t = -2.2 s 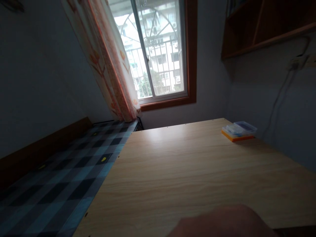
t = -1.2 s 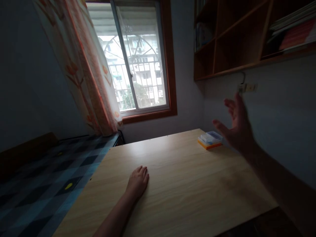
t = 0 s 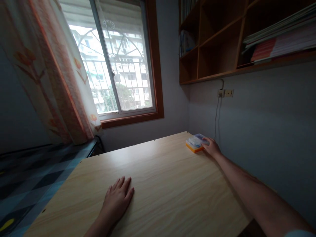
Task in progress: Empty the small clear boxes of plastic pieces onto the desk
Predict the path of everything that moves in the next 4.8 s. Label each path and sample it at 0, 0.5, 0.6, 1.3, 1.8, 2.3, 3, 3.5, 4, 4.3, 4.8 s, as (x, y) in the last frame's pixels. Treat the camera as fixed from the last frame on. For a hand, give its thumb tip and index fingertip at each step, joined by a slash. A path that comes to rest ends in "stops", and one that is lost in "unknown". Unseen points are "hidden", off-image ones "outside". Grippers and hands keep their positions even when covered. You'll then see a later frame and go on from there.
clear plastic box for brown pieces: (201, 139) (204, 138) (209, 136) (146, 172) (145, 184) (144, 187) (145, 187) (143, 188) (136, 194) (146, 180) (161, 163)
brown plastic pieces: (202, 139) (205, 138) (210, 136) (147, 169) (144, 184) (143, 188) (146, 185) (146, 190) (141, 200) (144, 199) (144, 199)
left hand: (131, 188)/(129, 179) (130, 190)/(130, 180) (130, 191)/(130, 181) (138, 189)/(135, 172) (146, 194)/(147, 180) (143, 188)/(145, 182) (139, 188)/(139, 183) (150, 202)/(142, 185) (151, 203)/(147, 185) (151, 202)/(143, 183) (159, 211)/(153, 183)
right hand: (203, 143)/(202, 139) (205, 141)/(209, 136) (208, 139)/(214, 134) (159, 179)/(160, 154) (153, 194)/(152, 164) (151, 200)/(153, 166) (152, 197)/(150, 173) (159, 191)/(144, 184) (157, 192)/(141, 195) (163, 181)/(148, 178) (167, 170)/(164, 155)

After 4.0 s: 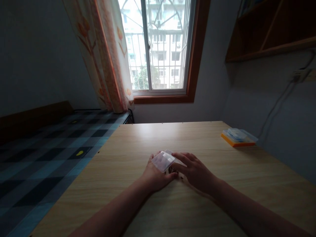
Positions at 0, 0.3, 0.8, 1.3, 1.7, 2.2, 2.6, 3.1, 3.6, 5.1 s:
clear plastic box for brown pieces: (167, 162) (178, 153) (192, 142) (186, 146) (186, 145) (188, 145) (188, 145) (183, 142) (159, 142) (160, 144)
small clear plastic box for yellow pieces: (236, 133) (236, 133) (236, 133) (236, 133) (236, 133) (236, 133) (236, 133) (236, 133) (239, 133) (177, 164)
brown plastic pieces: (172, 169) (176, 169) (176, 169) (174, 165) (178, 165) (178, 168) stops
left hand: (176, 175)/(174, 158) (177, 174)/(169, 155) (185, 185)/(179, 158) (198, 191)/(201, 172) (202, 186)/(201, 186) (193, 167)/(194, 169) (176, 149)/(177, 149) (171, 147)/(172, 150) (151, 149)/(151, 151) (176, 162)/(177, 158)
right hand: (185, 167)/(170, 165) (192, 160)/(179, 152) (197, 152)/(196, 136) (191, 156)/(189, 141) (192, 156)/(189, 141) (207, 144)/(204, 134) (242, 133)/(245, 128) (234, 135)/(237, 131) (237, 134)/(240, 131) (182, 175)/(180, 146)

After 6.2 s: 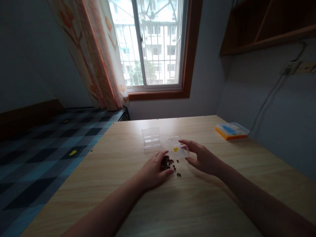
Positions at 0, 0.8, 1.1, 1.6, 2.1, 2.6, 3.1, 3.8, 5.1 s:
clear plastic box for brown pieces: (152, 140) (152, 140) (152, 140) (152, 140) (152, 140) (152, 140) (152, 140) (148, 137) (117, 126)
small clear plastic box for yellow pieces: (178, 150) (166, 158) (165, 160) (179, 146) (181, 144) (179, 147) (171, 145) (167, 142) (130, 126)
yellow plastic pieces: (176, 149) hidden hidden (173, 159) stops
left hand: (170, 169)/(169, 151) (179, 178)/(175, 157) (178, 175)/(175, 157) (178, 175)/(170, 153) (180, 174)/(181, 162) (159, 151)/(161, 144) (157, 149)/(160, 145) (161, 146)/(162, 145) (130, 130)/(126, 126)
right hand: (187, 159)/(179, 142) (181, 161)/(167, 159) (183, 158)/(168, 160) (187, 152)/(180, 139) (185, 150)/(183, 142) (186, 152)/(183, 143) (181, 153)/(176, 147) (184, 146)/(178, 143) (215, 130)/(212, 125)

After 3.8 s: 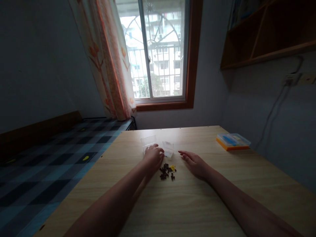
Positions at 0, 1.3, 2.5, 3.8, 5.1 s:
clear plastic box for brown pieces: (150, 145) (125, 134) (123, 140) stops
small clear plastic box for yellow pieces: (167, 150) (136, 135) stops
clear plastic box for blue pieces: (230, 140) (233, 139) (213, 139) (169, 149) (167, 152)
blue plastic pieces: (229, 140) hidden (212, 138) (169, 151) (167, 152)
left hand: (163, 154)/(164, 153) (136, 138)/(133, 134) (148, 145)/(148, 140) (166, 155)/(168, 146) (166, 154)/(168, 149)
right hand: (183, 155)/(178, 152) (214, 141)/(211, 136) (212, 145)/(217, 141) (172, 155)/(174, 147) (170, 157)/(170, 141)

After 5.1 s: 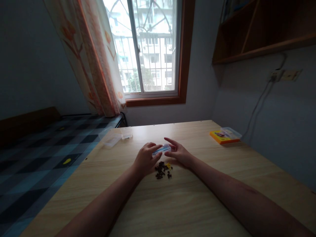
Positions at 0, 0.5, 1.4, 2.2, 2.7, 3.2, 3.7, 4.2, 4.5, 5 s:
clear plastic box for blue pieces: (161, 150) (162, 150) (159, 153) (169, 145) (167, 151) (160, 150) (169, 142) (170, 138) (167, 141) (163, 142)
blue plastic pieces: (161, 150) (162, 150) (158, 153) (169, 143) (167, 152) (161, 159) stops
left hand: (160, 152)/(163, 146) (162, 154)/(165, 147) (150, 138)/(153, 141) (162, 157)/(162, 147) (165, 166)/(165, 151) (165, 166)/(166, 151) (165, 166)/(165, 150) (166, 158)/(167, 151) (158, 148)/(161, 148) (160, 150)/(162, 150)
right hand: (166, 155)/(164, 138) (166, 156)/(165, 138) (165, 158)/(165, 138) (173, 153)/(170, 134) (176, 154)/(161, 145) (175, 152)/(158, 150) (180, 146)/(170, 137) (176, 145)/(175, 132) (174, 149)/(175, 132) (169, 152)/(171, 135)

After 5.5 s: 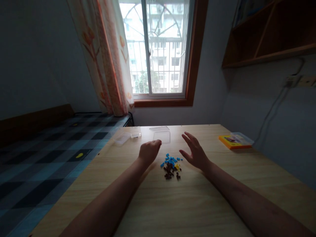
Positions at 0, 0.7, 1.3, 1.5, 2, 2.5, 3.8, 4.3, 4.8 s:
clear plastic box for blue pieces: (161, 136) (138, 138) stops
clear plastic box with pale pieces: (244, 138) (244, 138) (244, 138) (244, 138) (244, 138) (243, 137) (189, 142) (178, 151) (177, 157)
left hand: (159, 145)/(159, 147) (138, 144)/(137, 144) (155, 150)/(150, 153) (153, 149)/(150, 153) (150, 149)/(148, 153) (150, 149)/(150, 153) (153, 147)/(150, 153) (168, 156)/(169, 145) (172, 164)/(176, 154)
right hand: (181, 150)/(183, 135) (186, 146)/(184, 136) (193, 150)/(184, 141) (204, 149)/(198, 138) (242, 141)/(255, 136) (236, 140)/(251, 134) (187, 147)/(193, 135) (181, 161)/(183, 139) (178, 170)/(178, 142)

